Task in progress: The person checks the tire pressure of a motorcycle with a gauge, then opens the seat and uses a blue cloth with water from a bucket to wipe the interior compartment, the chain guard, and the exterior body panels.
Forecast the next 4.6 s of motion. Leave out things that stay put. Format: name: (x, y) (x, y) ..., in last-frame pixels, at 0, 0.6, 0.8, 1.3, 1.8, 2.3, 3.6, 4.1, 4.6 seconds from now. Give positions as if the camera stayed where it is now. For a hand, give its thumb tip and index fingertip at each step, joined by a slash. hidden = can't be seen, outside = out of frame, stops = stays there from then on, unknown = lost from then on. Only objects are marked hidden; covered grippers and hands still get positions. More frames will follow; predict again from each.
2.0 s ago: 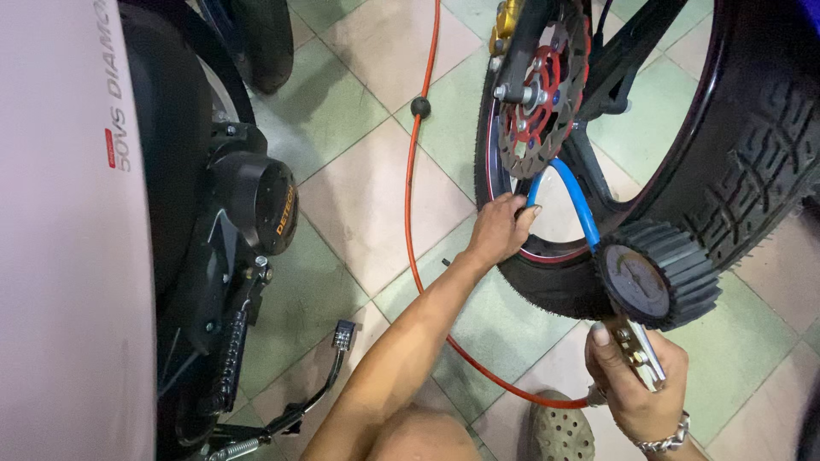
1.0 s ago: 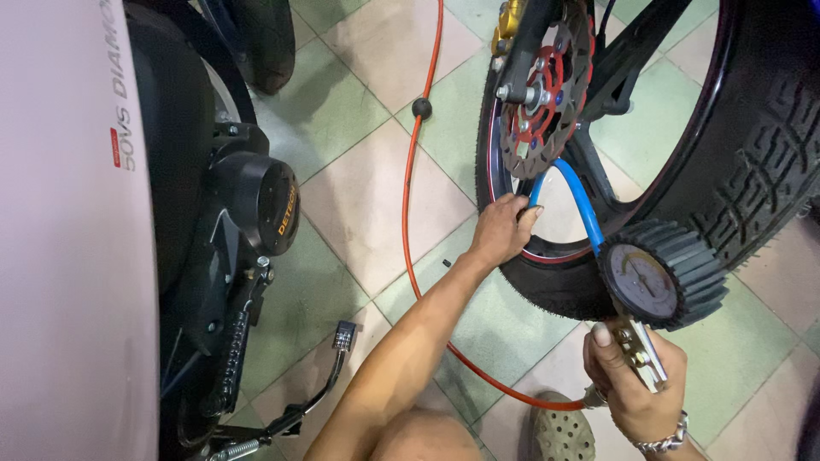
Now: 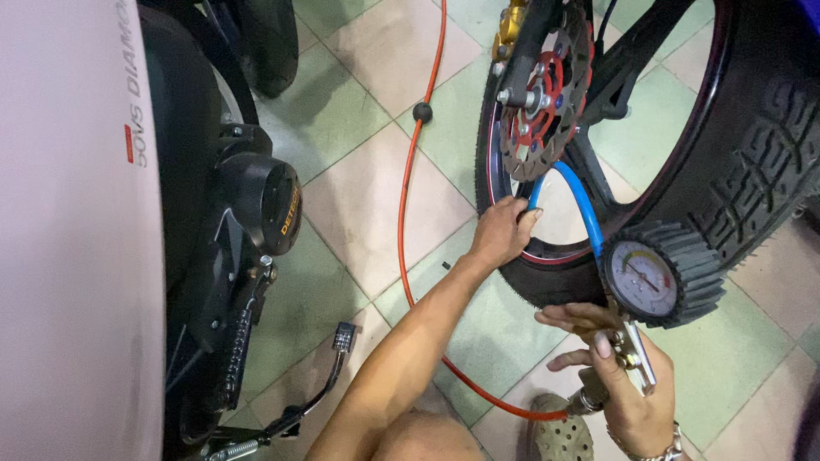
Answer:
tire pressure gauge with blue hose: (651, 282) (638, 281) (638, 281) (641, 281) (640, 283) (639, 286) (642, 410) (602, 395) (583, 380)
left hand: (539, 213)/(528, 211) (538, 213)/(527, 209) (538, 213)/(527, 210) (539, 213)/(527, 210) (539, 213)/(527, 210) (539, 213)/(527, 210) (444, 267)/(439, 261) (494, 215)/(489, 214) (539, 227)/(541, 214)
right hand: (600, 331)/(573, 308) (590, 329)/(592, 362) (587, 330)/(595, 364) (588, 329)/(595, 365) (586, 335)/(581, 346) (581, 337)/(560, 319) (610, 436)/(606, 418) (581, 426)/(580, 413) (580, 426)/(571, 403)

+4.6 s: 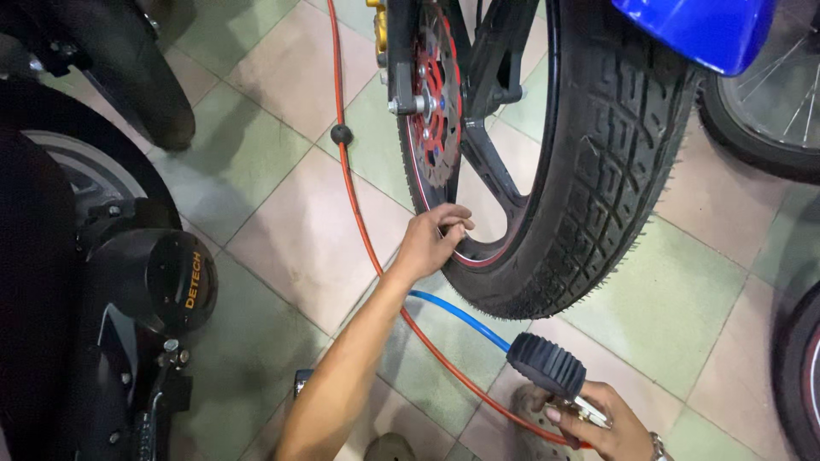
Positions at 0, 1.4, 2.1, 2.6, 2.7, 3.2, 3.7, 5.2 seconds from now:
tire pressure gauge with blue hose: (548, 366) (470, 352) outside hidden hidden hidden hidden hidden
left hand: (466, 226)/(467, 212) (375, 239)/(367, 236) outside unknown
right hand: (553, 415)/(542, 392) (490, 435)/(458, 387) outside unknown

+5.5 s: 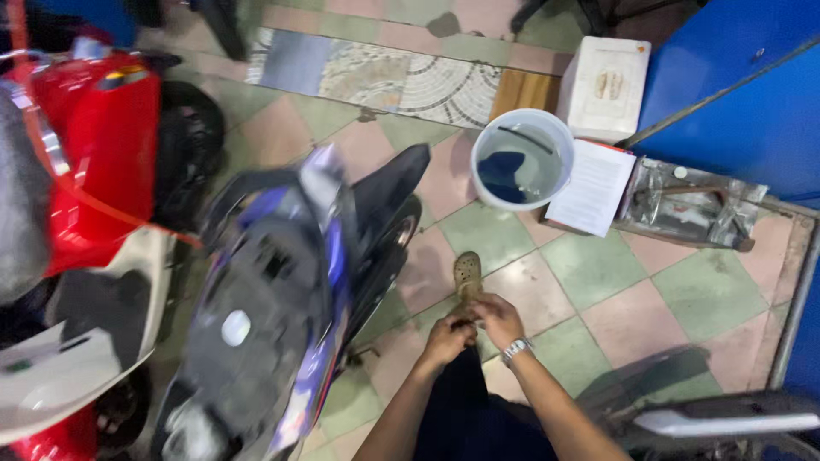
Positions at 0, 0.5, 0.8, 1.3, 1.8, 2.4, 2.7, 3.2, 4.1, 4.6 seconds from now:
white plastic bucket: (521, 160) (521, 160) (521, 164) (513, 179) (472, 252) (448, 292) stops
blue cloth: (502, 174) (502, 174) (502, 174) (502, 174) (502, 174) (502, 174) (502, 174) (502, 174) (440, 279) (433, 285)
left hand: (471, 329)/(474, 323) (500, 219)/(487, 224) (501, 212)/(489, 218) (494, 229)/(485, 231) (454, 300)/(445, 298) (433, 341)/(418, 338) (424, 321)/(409, 310) (456, 321)/(446, 316) (460, 314)/(457, 316) (434, 305)/(428, 304)
right hand: (477, 307)/(474, 301) (547, 164)/(536, 164) (562, 148)/(580, 137) (553, 175)/(561, 170) (501, 267)/(511, 243) (473, 277)/(480, 259) (469, 281)/(484, 251) (456, 318)/(455, 303) (457, 324)/(458, 311) (438, 325)/(446, 303)

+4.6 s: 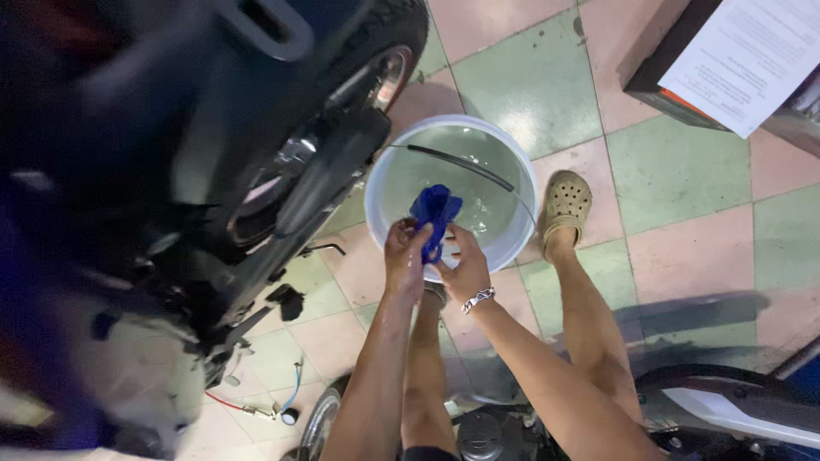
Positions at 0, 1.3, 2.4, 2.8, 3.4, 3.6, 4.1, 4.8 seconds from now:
blue cloth: (436, 215) (445, 190) (421, 219) (436, 218) (438, 225) (438, 197) (457, 193) (446, 223)
left hand: (429, 227)/(418, 221) (409, 216)/(411, 205) (434, 239)/(430, 223) (398, 218)/(401, 214) (427, 212)/(432, 210) (430, 194)/(417, 184) (442, 190)/(446, 185) (444, 221)/(449, 209)
right hand: (431, 260)/(449, 226) (480, 221)/(476, 217) (448, 220)/(435, 225) (434, 245)/(436, 241) (440, 195)/(421, 198) (440, 193)/(426, 191) (450, 194)/(450, 199) (471, 187)/(454, 196)

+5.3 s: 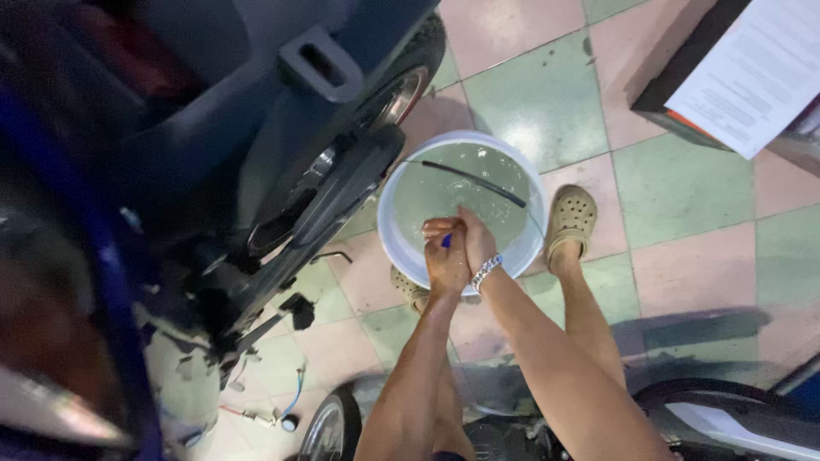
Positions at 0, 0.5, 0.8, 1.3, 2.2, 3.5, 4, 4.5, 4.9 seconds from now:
blue cloth: (447, 239) (442, 226) (417, 280) (428, 389) outside outside outside (2, 427) outside
left hand: (460, 222)/(464, 227) (454, 217)/(456, 211) (435, 227)/(439, 228) (395, 402)/(403, 359) outside outside outside outside outside
right hand: (462, 207)/(444, 214) (452, 199)/(442, 212) (448, 233)/(437, 236) (434, 382)/(447, 340) outside outside outside outside outside

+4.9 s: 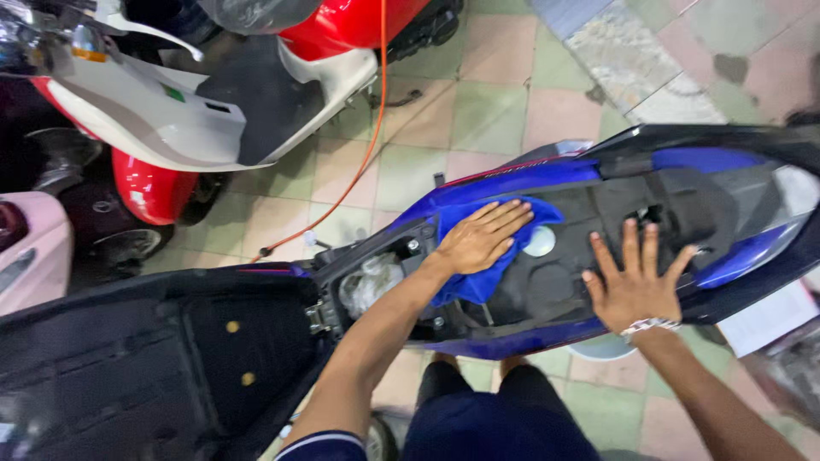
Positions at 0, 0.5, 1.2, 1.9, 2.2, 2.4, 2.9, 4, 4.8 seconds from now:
blue cloth: (487, 250) (476, 250) (519, 234) (555, 288) (550, 280) (553, 286) (546, 273) (550, 261) (599, 297)
left hand: (509, 245)/(521, 217) (500, 243)/(522, 213) (582, 231)/(592, 191) (626, 291)/(615, 248) (617, 244)/(610, 218) (614, 258)/(620, 243) (600, 220)/(602, 217) (598, 218)/(606, 197) (595, 318)/(611, 292)
right hand: (586, 275)/(595, 233) (587, 274)/(596, 234) (656, 285)/(671, 236) (664, 286)/(684, 242) (664, 287)/(683, 243) (665, 284)/(681, 241) (670, 284)/(685, 241) (673, 284)/(684, 245) (671, 285)/(684, 249)

